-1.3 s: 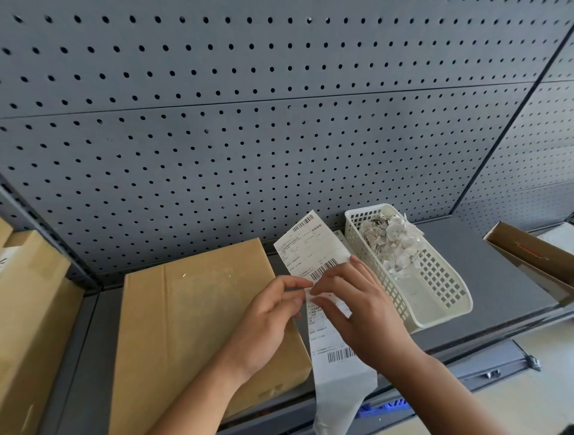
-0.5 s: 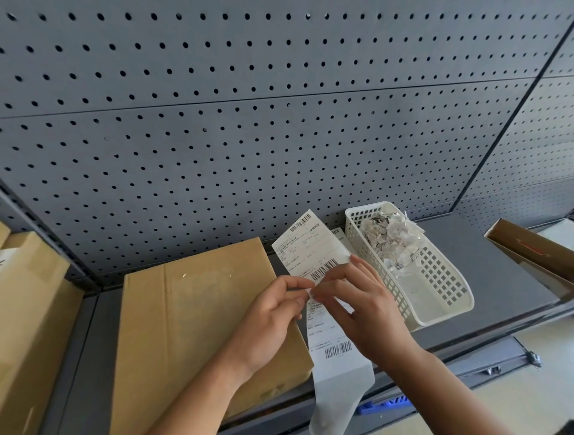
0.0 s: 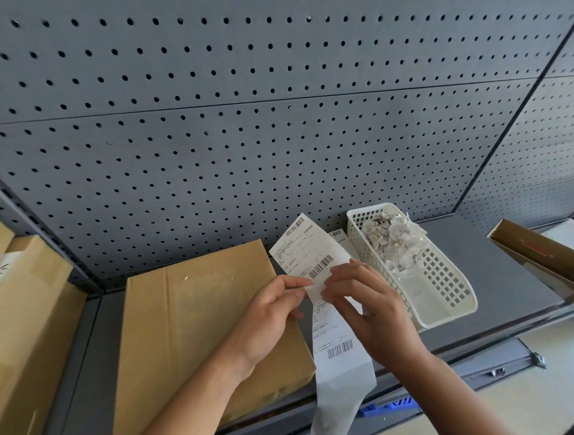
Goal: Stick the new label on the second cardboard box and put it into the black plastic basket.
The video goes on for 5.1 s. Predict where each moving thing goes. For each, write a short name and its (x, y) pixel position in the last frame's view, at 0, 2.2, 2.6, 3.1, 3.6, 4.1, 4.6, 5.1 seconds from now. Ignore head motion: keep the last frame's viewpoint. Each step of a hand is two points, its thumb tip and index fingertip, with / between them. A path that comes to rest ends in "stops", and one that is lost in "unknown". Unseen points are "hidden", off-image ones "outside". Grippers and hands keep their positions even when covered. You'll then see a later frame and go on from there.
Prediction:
new white shipping label: (337, 328) (330, 279) (285, 285) (190, 311) (191, 311) (203, 319) (204, 321) (195, 323)
long label backing strip: (334, 318) (364, 332) (345, 300) stops
left hand: (301, 289)/(314, 289) (270, 255)/(292, 252) (285, 275)/(289, 251) (171, 269)/(183, 274) (160, 301)/(170, 291) (180, 302)/(172, 281) (181, 303)/(180, 268) (184, 312)/(187, 266)
right hand: (329, 290)/(329, 292) (385, 226)/(378, 224) (316, 238)/(309, 239) (249, 239)/(245, 204) (219, 286)/(216, 300) (227, 295)/(230, 282) (226, 295)/(229, 280) (208, 306)/(208, 284)

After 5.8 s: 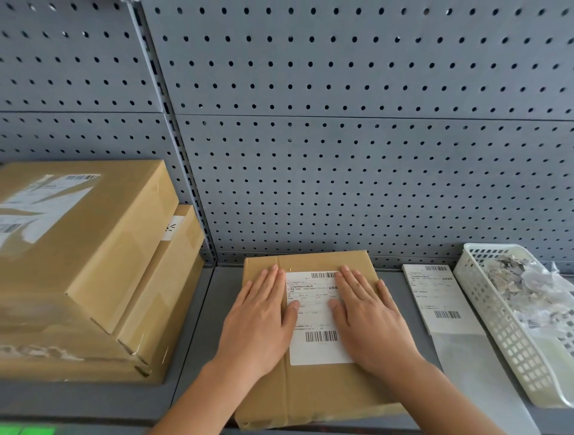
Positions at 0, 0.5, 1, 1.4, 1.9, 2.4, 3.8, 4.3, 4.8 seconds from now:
new white shipping label: (317, 318) (317, 318) (317, 318) (317, 318) (317, 318) (317, 318) (451, 335) outside hidden
plain flat cardboard box: (317, 335) (317, 335) (317, 335) (317, 335) (317, 335) (317, 335) (441, 350) outside hidden
left hand: (297, 294)/(281, 258) (310, 329)/(308, 305) (300, 321)/(287, 275) (305, 341)/(298, 310) (310, 374)/(301, 345) (292, 373)/(268, 319) (373, 350)/(355, 291) outside unknown
right hand: (339, 299)/(338, 264) (321, 319)/(315, 297) (337, 320)/(340, 296) (335, 338)/(334, 316) (318, 384)/(332, 342) (363, 380)/(369, 337) (537, 426)/(553, 384) unknown

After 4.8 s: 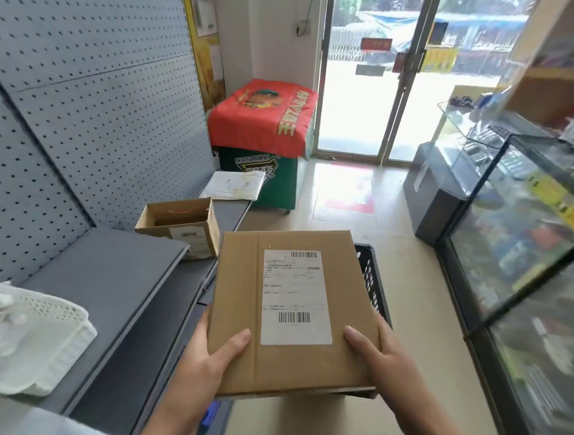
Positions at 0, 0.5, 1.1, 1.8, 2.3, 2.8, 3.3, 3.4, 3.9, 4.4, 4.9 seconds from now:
new white shipping label: (294, 296) (329, 262) (349, 248) (341, 264) (333, 282) stops
plain flat cardboard box: (291, 310) (325, 275) (347, 257) (340, 271) (331, 288) (331, 294) stops
left hand: (251, 332)/(234, 301) (292, 274)/(281, 257) (326, 254)/(311, 243) (329, 269)/(312, 259) (319, 288)/(308, 280) (316, 293)/(305, 285) (317, 291)/(301, 282) (318, 287)/(302, 275) (319, 244)/(315, 235) (279, 208)/(273, 204) (176, 237)/(162, 228)
right hand: (343, 326)/(354, 298) (367, 291)/(375, 276) (381, 264)/(386, 256) (365, 276)/(368, 268) (354, 289)/(359, 283) (353, 295)/(358, 288) (353, 290)/(358, 282) (354, 285)/(359, 277) (350, 250)/(349, 245) (315, 210)/(310, 205) (221, 219)/(209, 214)

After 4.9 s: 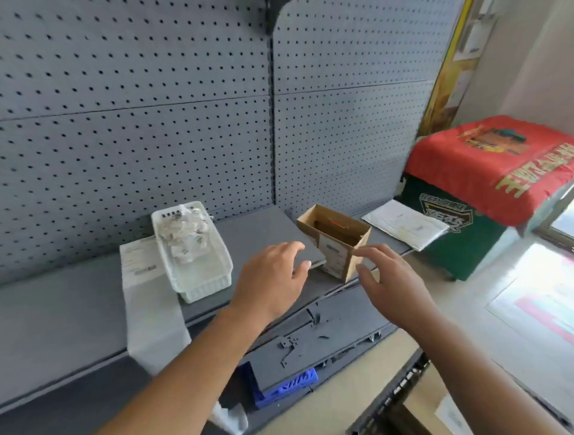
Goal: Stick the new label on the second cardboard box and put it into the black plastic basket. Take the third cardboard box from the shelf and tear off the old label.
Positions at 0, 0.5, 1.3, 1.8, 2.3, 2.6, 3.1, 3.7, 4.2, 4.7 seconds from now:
left hand: (308, 257)/(304, 241) outside unknown
right hand: (359, 263)/(351, 251) (88, 245)/(84, 232) outside outside outside outside outside outside outside (7, 308)/(16, 282)

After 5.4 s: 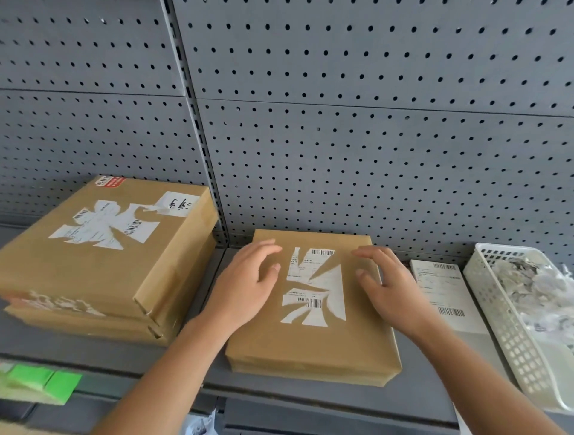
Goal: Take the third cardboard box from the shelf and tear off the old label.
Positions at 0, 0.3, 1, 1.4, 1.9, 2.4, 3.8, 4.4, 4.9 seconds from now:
torn white label scraps: hidden hidden hidden hidden hidden hidden (296, 273) (324, 268) (354, 246)
right hand: (361, 271)/(353, 253) (342, 263)/(330, 248) (305, 246)/(296, 246) (305, 246)/(296, 247) (308, 247)/(299, 251) (306, 251)/(296, 251) (296, 269)/(292, 265) (338, 257)/(326, 253) (358, 235)/(343, 232)

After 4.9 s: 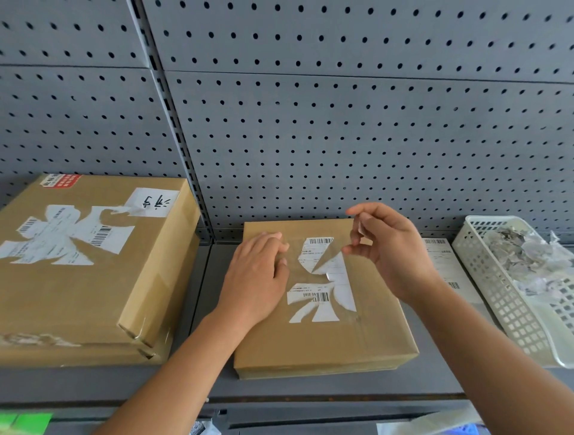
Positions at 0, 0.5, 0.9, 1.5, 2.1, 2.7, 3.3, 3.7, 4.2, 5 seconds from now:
torn white label scraps: (361, 231) (329, 272) (340, 265) (364, 235) (355, 253) (402, 253) (463, 253) (529, 254) (515, 254) hidden
left hand: (281, 256)/(287, 246) (282, 258)/(286, 248) (281, 259)/(285, 247) (281, 258)/(287, 248) (280, 259)/(286, 249) (282, 258)/(285, 248) (299, 257)/(306, 242) stops
right hand: (363, 219)/(348, 218) (324, 273)/(318, 270) (348, 254)/(337, 259) (375, 222)/(356, 217) (354, 238)/(350, 244) (402, 243)/(402, 244) (469, 243)/(463, 247) (533, 246)/(531, 249) (523, 255)/(522, 259) (496, 226)/(484, 226)

